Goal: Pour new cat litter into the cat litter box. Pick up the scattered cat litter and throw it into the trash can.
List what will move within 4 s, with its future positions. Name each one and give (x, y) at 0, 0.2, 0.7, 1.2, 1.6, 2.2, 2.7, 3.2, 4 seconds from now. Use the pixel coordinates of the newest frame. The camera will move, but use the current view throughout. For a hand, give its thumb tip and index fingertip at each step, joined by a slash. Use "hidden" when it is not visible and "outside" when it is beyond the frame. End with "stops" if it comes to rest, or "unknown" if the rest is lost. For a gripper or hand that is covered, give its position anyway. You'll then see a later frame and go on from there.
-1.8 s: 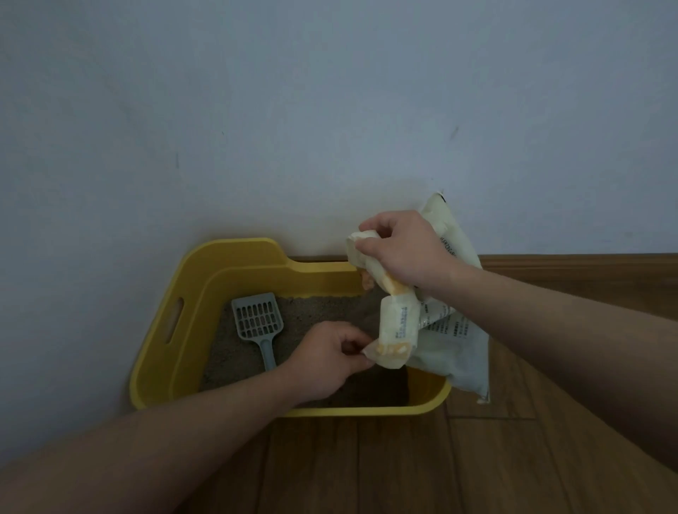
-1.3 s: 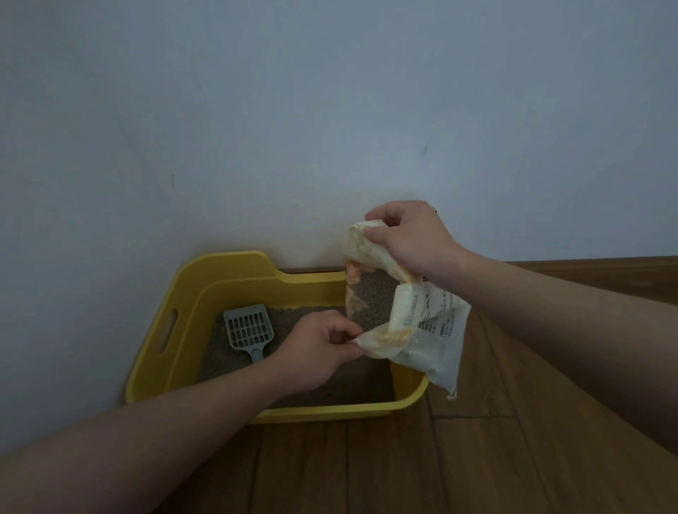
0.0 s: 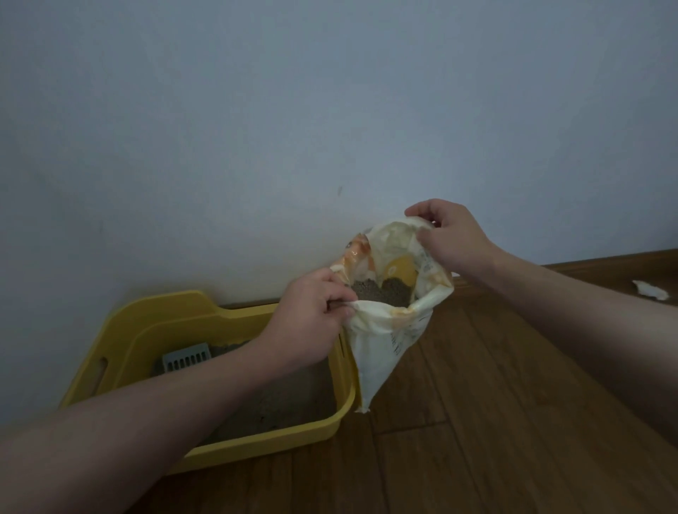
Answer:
white and yellow cat litter bag: (388, 302) (395, 305) (404, 322) (400, 336) (400, 347) stops
left hand: (352, 303)/(361, 301) (362, 301)/(370, 297) (381, 317)/(389, 315) (384, 332)/(392, 333) (391, 345)/(398, 346) (396, 347)/(398, 340) (398, 344)/(395, 324) (370, 329)/(366, 303) (254, 352)/(246, 322)
right hand: (425, 230)/(407, 212) (434, 238)/(417, 222) (435, 264)/(421, 251) (432, 285)/(418, 272) (422, 300)/(415, 285) (417, 300)/(416, 282) (421, 297)/(420, 276) (404, 290)/(402, 268) (290, 330)/(285, 308)

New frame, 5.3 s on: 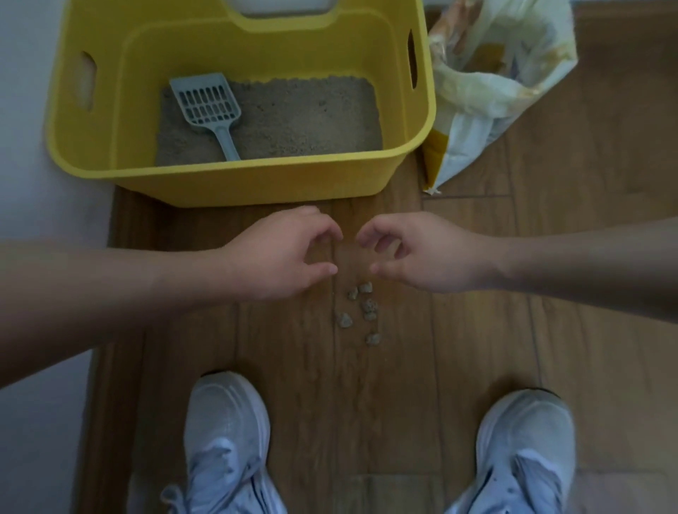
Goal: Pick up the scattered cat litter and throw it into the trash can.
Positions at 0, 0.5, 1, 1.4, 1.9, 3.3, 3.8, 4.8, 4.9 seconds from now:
bunch of gray litter clumps: (350, 313) (350, 313) (354, 281) (354, 268) (343, 304) (365, 329) (367, 329) (365, 314) (359, 308)
bunch of gray litter clumps: (369, 302) (369, 302) (368, 288) (371, 273) (376, 298) (378, 313) (375, 314) (387, 307) (385, 306)
left hand: (340, 266)/(348, 232) (361, 291)/(364, 271) (364, 290)/(359, 285) (361, 282)/(358, 277) (354, 321)/(355, 304) (376, 339)/(367, 327) (376, 337)/(366, 329) (370, 322)/(370, 314) (366, 316)/(365, 308)
right hand: (368, 265)/(355, 237) (376, 283)/(363, 269) (359, 291)/(363, 289) (371, 282)/(366, 273) (379, 303)/(363, 290) (374, 320)/(358, 313) (374, 322)/(363, 314) (387, 313)/(378, 307) (386, 313)/(378, 307)

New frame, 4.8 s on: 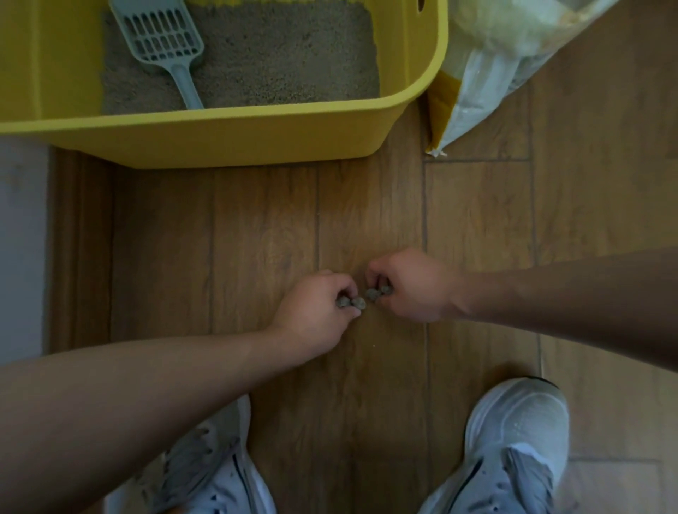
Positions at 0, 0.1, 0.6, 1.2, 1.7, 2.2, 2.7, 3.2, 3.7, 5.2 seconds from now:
bunch of gray litter clumps: (352, 302) (345, 295) (344, 252) (326, 98) hidden hidden hidden hidden hidden hidden
bunch of gray litter clumps: (378, 291) (376, 290) (385, 255) (403, 95) outside hidden hidden hidden hidden hidden
left hand: (360, 305)/(359, 296) (355, 298)/(355, 289) (358, 261)/(357, 249) (358, 126)/(354, 95) unknown
right hand: (378, 295)/(369, 288) (378, 295)/(369, 288) (376, 267)/(374, 248) (384, 125)/(392, 90) unknown

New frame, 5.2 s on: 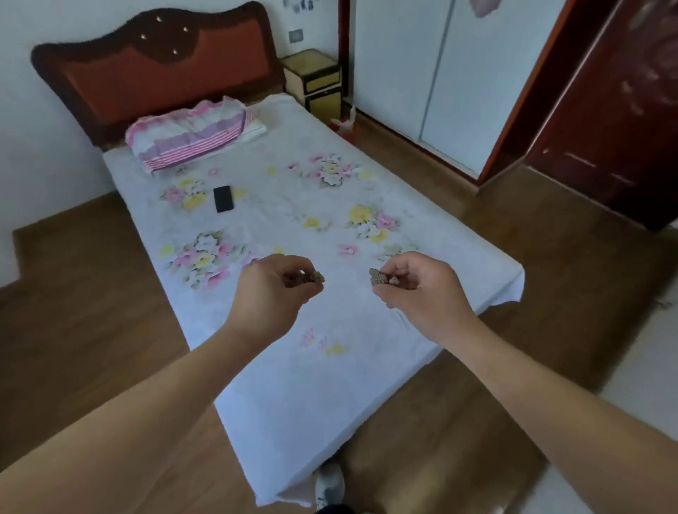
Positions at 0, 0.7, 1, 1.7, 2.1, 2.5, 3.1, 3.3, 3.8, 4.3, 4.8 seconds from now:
bunch of gray litter clumps: (308, 278) (551, 196) (613, 165) (647, 101) (648, 79) (630, 64) (524, 45) (498, 30) (440, 9) (380, 7) (358, 3)
bunch of gray litter clumps: (382, 278) (616, 220) (673, 176) outside outside (656, 62) (542, 39) (516, 27) (450, 10) (391, 6) (368, 3)
left hand: (316, 286)/(320, 282) (549, 208)/(569, 199) (614, 175)/(634, 165) (655, 105)/(658, 100) (653, 83)/(654, 78) (634, 69)/(637, 63) (527, 49)/(528, 44) (502, 33)/(501, 30) (442, 13)/(444, 9) (383, 9)/(383, 7) (361, 6)/(361, 3)
right hand: (377, 287)/(380, 279) (602, 220)/(611, 216) (657, 178)/(673, 172) outside outside (653, 67)/(654, 62) (540, 43)/(540, 40) (514, 30)/(513, 28) (449, 13)/(450, 9) (390, 8)/(389, 6) (368, 6)/(367, 4)

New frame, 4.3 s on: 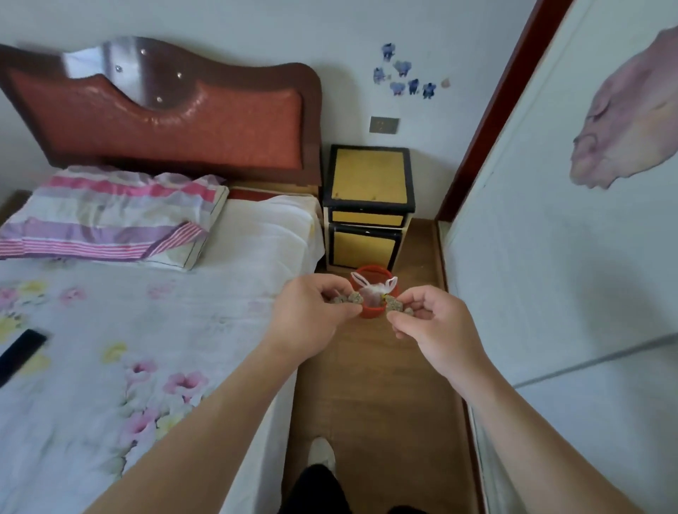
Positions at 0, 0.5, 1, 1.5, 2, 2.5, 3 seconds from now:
bunch of gray litter clumps: (347, 298) (387, 197) (389, 192) (375, 245) (372, 281) (379, 283) (379, 283)
bunch of gray litter clumps: (397, 305) (421, 206) (415, 198) (392, 250) (385, 282) hidden hidden
left hand: (361, 302)/(360, 299) (395, 204)/(396, 200) (395, 198)/(396, 195) (380, 250)/(380, 246) (374, 283)/(377, 281) (377, 285)/(379, 279) (377, 269)/(377, 262)
right hand: (389, 312)/(392, 304) (415, 211)/(417, 206) (409, 201)/(411, 198) (388, 252)/(390, 249) (382, 283)/(381, 280) (386, 285)/(385, 278) (390, 266)/(390, 263)

